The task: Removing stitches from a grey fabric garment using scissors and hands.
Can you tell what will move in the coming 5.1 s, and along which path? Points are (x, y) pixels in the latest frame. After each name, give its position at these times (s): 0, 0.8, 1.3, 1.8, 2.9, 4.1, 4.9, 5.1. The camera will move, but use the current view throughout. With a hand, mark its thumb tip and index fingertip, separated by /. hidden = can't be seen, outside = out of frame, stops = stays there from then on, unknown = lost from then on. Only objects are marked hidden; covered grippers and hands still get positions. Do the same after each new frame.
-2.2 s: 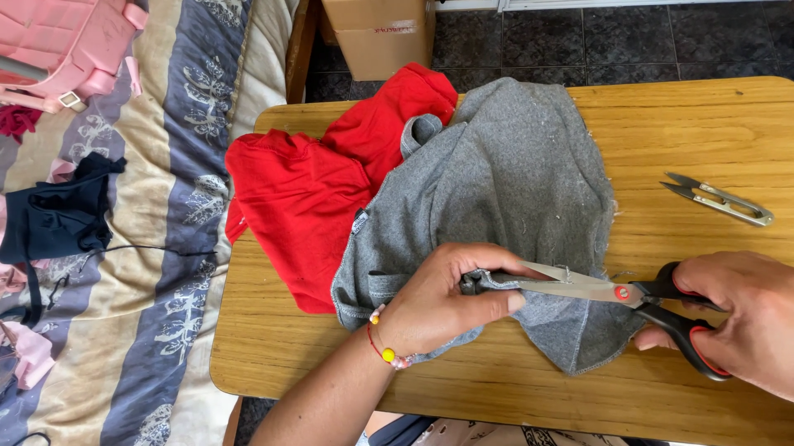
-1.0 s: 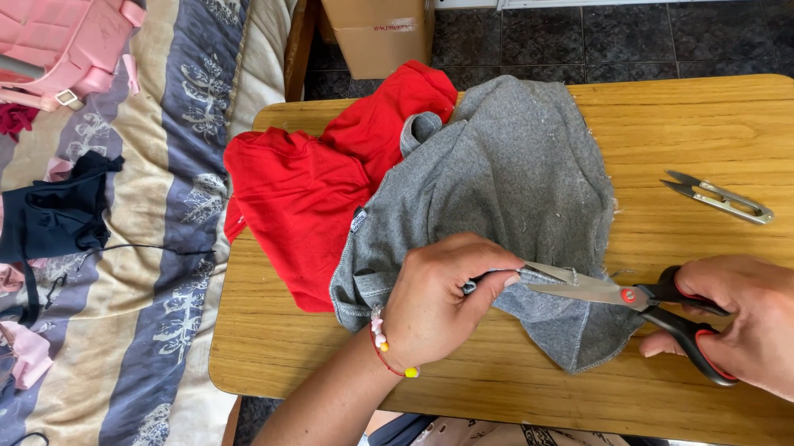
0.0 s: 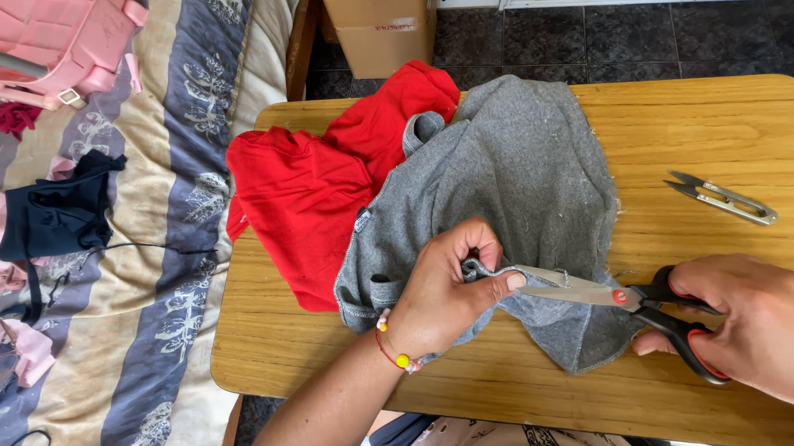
black and red handled scissors: (628, 299) (624, 298) (625, 298) (620, 297) (617, 295) (607, 296) stops
left hand: (521, 275)/(486, 272) (527, 278)/(521, 273) (512, 264)/(524, 267) (528, 288)/(528, 277) (527, 288)/(526, 277) (524, 298)/(528, 280) (533, 298)/(532, 283) (535, 299)/(531, 286)
right hand: (635, 347)/(677, 309) (630, 345)/(670, 308) (633, 343)/(678, 309) (629, 344)/(662, 308) (625, 343)/(672, 318) (620, 350)/(648, 296) (613, 347)/(645, 298) (615, 341)/(652, 308)

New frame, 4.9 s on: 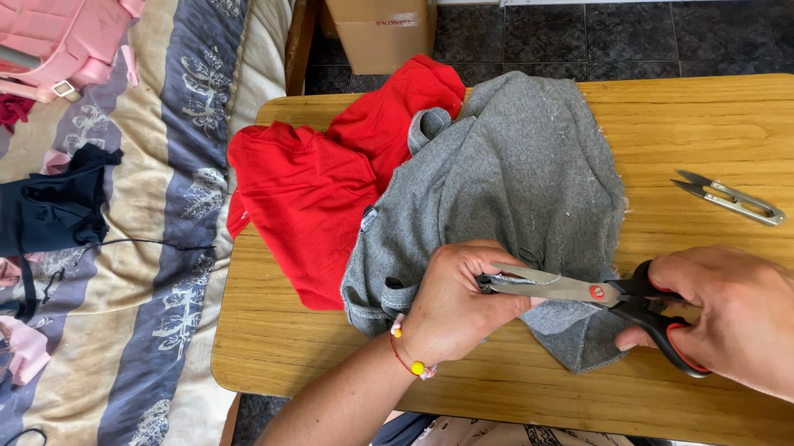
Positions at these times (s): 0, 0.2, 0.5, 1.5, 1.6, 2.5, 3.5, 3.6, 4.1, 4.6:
black and red handled scissors: (605, 295) (609, 295) (602, 295) (638, 288) (638, 291) (629, 294) (615, 297) (611, 296) (613, 297) (605, 294)
left hand: (542, 298)/(541, 283) (544, 298)/(540, 285) (543, 300)/(542, 287) (494, 277)/(487, 267) (519, 295)/(504, 275) (535, 283)/(533, 278) (528, 293)/(538, 275) (528, 292)/(537, 277) (531, 296)/(537, 277) (537, 300)/(537, 284)
right hand: (619, 346)/(651, 298) (621, 341)/(658, 308) (614, 346)/(647, 296) (641, 335)/(688, 309) (638, 338)/(700, 311) (636, 335)/(691, 312) (624, 351)/(656, 304) (623, 352)/(655, 301) (625, 350)/(667, 313) (620, 342)/(654, 302)

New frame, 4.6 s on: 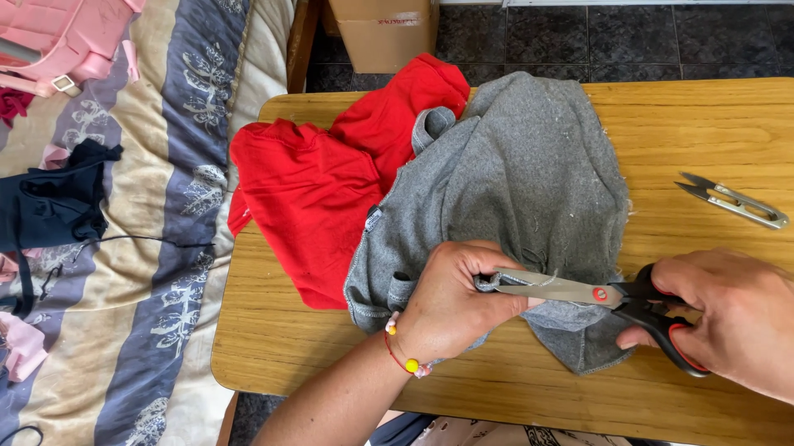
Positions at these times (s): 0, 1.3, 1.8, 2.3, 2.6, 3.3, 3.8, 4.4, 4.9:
black and red handled scissors: (608, 296) (614, 295) (600, 295) (601, 295) (592, 295) (608, 287) (596, 288) stops
left hand: (541, 301)/(541, 284) (533, 292)/(530, 274) (535, 298)/(533, 283) (538, 297)/(536, 284) (540, 302)/(536, 288) (517, 287)/(523, 270) stops
right hand: (622, 344)/(657, 304) (623, 333)/(671, 308) (612, 350)/(647, 293) (615, 343)/(647, 298) (604, 342)/(647, 299) (615, 331)/(664, 300) (609, 342)/(645, 289) (609, 334)/(656, 297) (603, 331)/(652, 300)

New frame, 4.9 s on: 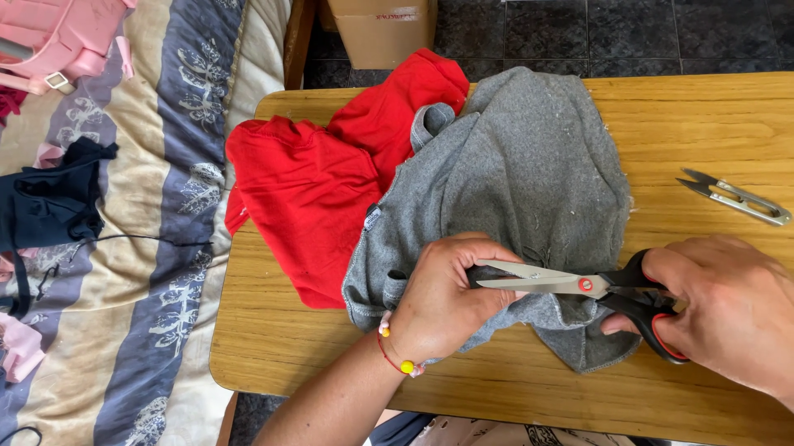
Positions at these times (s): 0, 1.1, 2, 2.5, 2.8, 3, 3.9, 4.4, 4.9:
black and red handled scissors: (594, 286) (587, 184) (580, 191) (576, 202) (584, 195) (589, 193) (588, 192) (573, 208) (586, 264)
left hand: (524, 288)/(528, 273) (428, 277)/(436, 261) (490, 323)/(463, 292) (474, 287)/(477, 272) (464, 221)/(477, 214) (513, 237)/(505, 203) (527, 256)/(530, 249) (530, 245)/(533, 246) (519, 253)/(525, 247)
right hand: (605, 329)/(656, 297) (546, 265)/(554, 248) (547, 262)/(548, 244) (543, 270)/(547, 252) (550, 264)/(556, 245) (552, 259)/(559, 242) (552, 259)/(559, 243) (545, 269)/(560, 248) (604, 326)/(637, 281)

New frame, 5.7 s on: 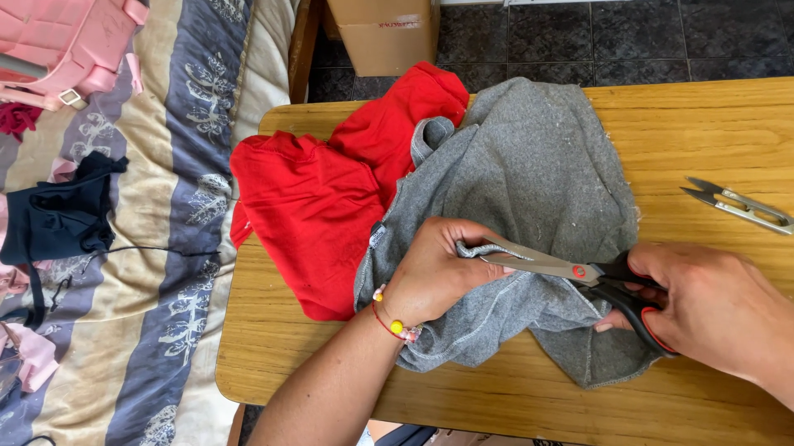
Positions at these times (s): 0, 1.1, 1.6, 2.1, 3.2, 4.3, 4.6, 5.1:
black and red handled scissors: (587, 274) (590, 276) (580, 277) (574, 276) (581, 273) (576, 269) (579, 269) (568, 271)
left hand: (517, 269)/(518, 259) (516, 272)/(519, 261) (522, 282)/(524, 266) (526, 292)/(527, 273) (523, 278)/(522, 271) (510, 274)/(512, 258) (516, 270)/(507, 267) (513, 275)/(507, 265)
right hand: (602, 327)/(642, 295) (604, 321)/(646, 292) (591, 333)/(640, 297) (634, 308)/(637, 294) (599, 317)/(646, 291) (581, 331)/(637, 289) (585, 322)/(642, 289) (569, 335)/(627, 292)

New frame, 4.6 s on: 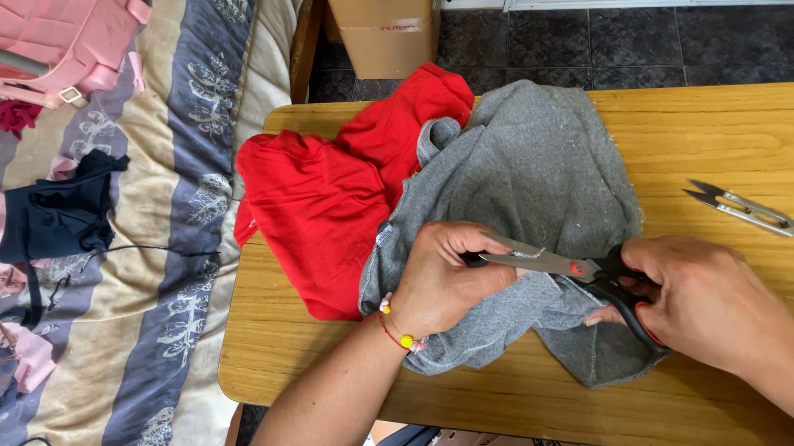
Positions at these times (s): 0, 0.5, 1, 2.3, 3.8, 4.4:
black and red handled scissors: (584, 270) (574, 272) (583, 265) (596, 188) (589, 193) (589, 193)
left hand: (524, 271)/(516, 267) (521, 275)/(515, 266) (530, 272)/(525, 270) (499, 257)/(499, 253) (510, 255)/(509, 250) (512, 255)/(507, 261)
right hand: (590, 324)/(647, 290) (574, 336)/(633, 293) (581, 332)/(628, 297) (657, 220)/(657, 201) (519, 263)/(501, 221) (522, 254)/(522, 257)

